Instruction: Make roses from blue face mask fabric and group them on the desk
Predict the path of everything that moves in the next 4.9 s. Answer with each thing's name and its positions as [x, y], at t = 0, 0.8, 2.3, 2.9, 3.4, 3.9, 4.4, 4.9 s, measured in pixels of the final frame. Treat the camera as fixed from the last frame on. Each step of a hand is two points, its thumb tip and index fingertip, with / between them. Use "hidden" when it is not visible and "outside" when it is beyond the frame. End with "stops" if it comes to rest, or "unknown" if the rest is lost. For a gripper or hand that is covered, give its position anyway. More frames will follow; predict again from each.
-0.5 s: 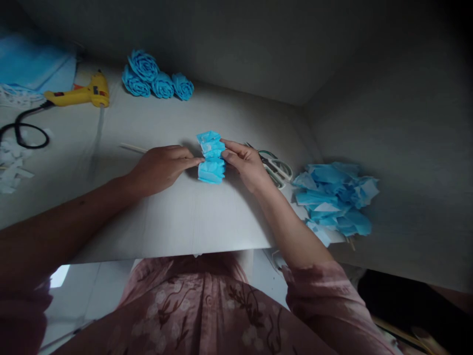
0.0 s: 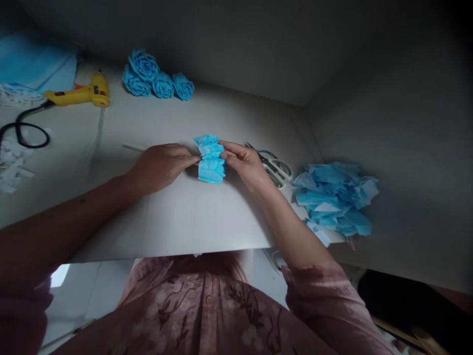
blue fabric rose on a wooden stick: [211, 160] [210, 157] [208, 166] [210, 169] [212, 169] [211, 167] stops
left hand: [191, 161]/[198, 164] [187, 157]/[191, 166] [191, 161]/[199, 153] [192, 165]/[198, 150] [195, 165]/[202, 164] [192, 162]/[201, 163] [191, 160]/[200, 160] [191, 161]/[201, 154]
right hand: [217, 153]/[210, 143] [212, 165]/[207, 143] [216, 159]/[206, 143] [214, 155]/[211, 155] [217, 155]/[213, 157] [219, 151]/[216, 154] [217, 155]/[214, 158] [216, 158]/[213, 162]

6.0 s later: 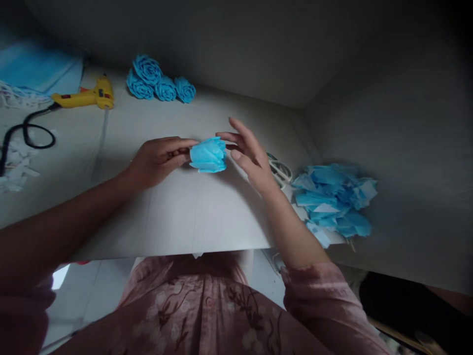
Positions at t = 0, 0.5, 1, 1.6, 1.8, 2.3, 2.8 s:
blue fabric rose on a wooden stick: [208, 155] [210, 161] [224, 153] [232, 128] [235, 137] [226, 156] [226, 150]
left hand: [191, 153]/[201, 146] [193, 159]/[204, 149] [195, 159]/[198, 155] [190, 155]/[194, 152] [193, 159]/[196, 158] [203, 157]/[200, 159] [215, 146]/[212, 150]
right hand: [231, 153]/[225, 118] [202, 201]/[210, 117] [209, 171]/[215, 137] [241, 155]/[238, 106] [233, 165]/[233, 109] [206, 175]/[220, 117] [207, 182]/[237, 100]

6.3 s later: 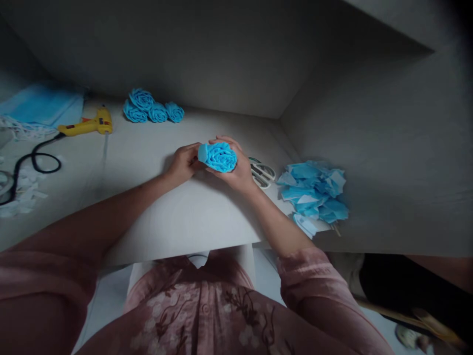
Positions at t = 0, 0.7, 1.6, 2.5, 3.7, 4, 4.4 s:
blue fabric rose on a wooden stick: [218, 157] [216, 155] [216, 158] [213, 152] [210, 153] [209, 150] [214, 160]
right hand: [204, 173]/[209, 146] [203, 176]/[223, 121] [203, 173]/[223, 122] [208, 171]/[230, 118] [228, 152]/[232, 118] [216, 182]/[231, 112] [201, 178]/[204, 135]

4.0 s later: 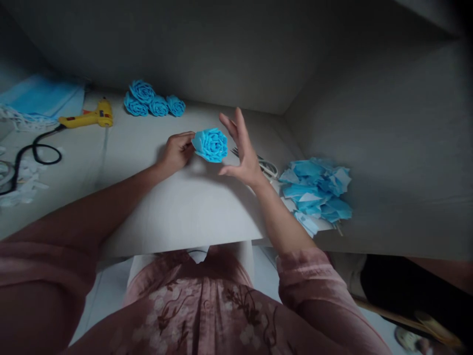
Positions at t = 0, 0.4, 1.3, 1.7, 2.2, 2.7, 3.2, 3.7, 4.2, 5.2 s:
blue fabric rose on a wooden stick: [210, 145] [214, 155] [219, 148] [207, 112] [201, 92] [187, 100] [182, 108] [193, 107] [187, 113] [185, 112]
left hand: [201, 143]/[197, 152] [207, 153]/[206, 152] [205, 149]/[201, 153] [200, 133]/[198, 138] [209, 137]/[210, 138] [172, 115]/[165, 49] [190, 110]/[183, 74] [183, 128]/[178, 64] [179, 103]/[180, 59] [194, 121]/[171, 45]
right hand: [216, 176]/[233, 105] [200, 172]/[205, 129] [203, 169]/[210, 127] [207, 155]/[217, 119] [208, 154]/[202, 156] [207, 158]/[204, 162] [203, 161]/[201, 162] [208, 153]/[206, 157] [206, 156]/[204, 159] [212, 149]/[205, 152]

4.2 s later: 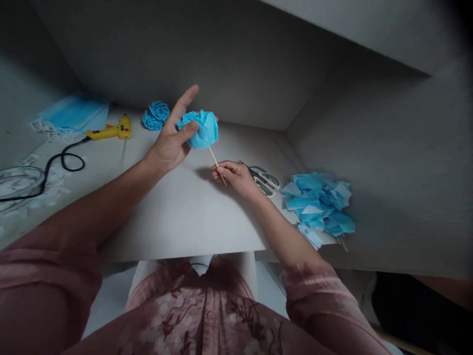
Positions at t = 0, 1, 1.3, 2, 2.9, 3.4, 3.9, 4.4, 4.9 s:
blue fabric rose on a wooden stick: [200, 130] [198, 129] [209, 124] [203, 132] [204, 136] [211, 130] [213, 136] [214, 132] [213, 130]
left hand: [197, 124]/[198, 88] [208, 138]/[192, 78] [197, 144]/[192, 91] [215, 149]/[198, 83] [214, 138]/[191, 72] [208, 154]/[194, 77] [222, 164]/[196, 78] [216, 154]/[206, 91] [222, 155]/[202, 87]
right hand: [214, 168]/[211, 170] [220, 161]/[212, 164] [228, 156]/[222, 160] [220, 161]/[225, 159] [219, 164]/[221, 166] [220, 164]/[221, 167] [219, 165]/[220, 166] [219, 165]/[218, 168] [219, 165]/[217, 169]

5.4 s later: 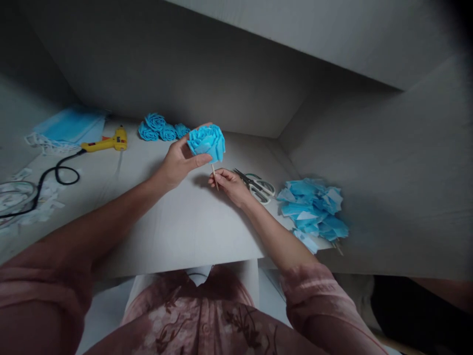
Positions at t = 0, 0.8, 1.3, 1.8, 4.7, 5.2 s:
blue fabric rose on a wooden stick: [207, 143] [222, 138] [238, 128] [217, 151] [201, 159] [201, 154]
left hand: [213, 158]/[212, 126] [219, 170]/[215, 166] [192, 140]/[191, 148] [191, 141]/[203, 129] unknown
right hand: [214, 174]/[211, 178] [212, 176]/[209, 178] [219, 166]/[216, 165] [211, 176]/[205, 178] [213, 175]/[208, 175] [214, 174]/[211, 174]

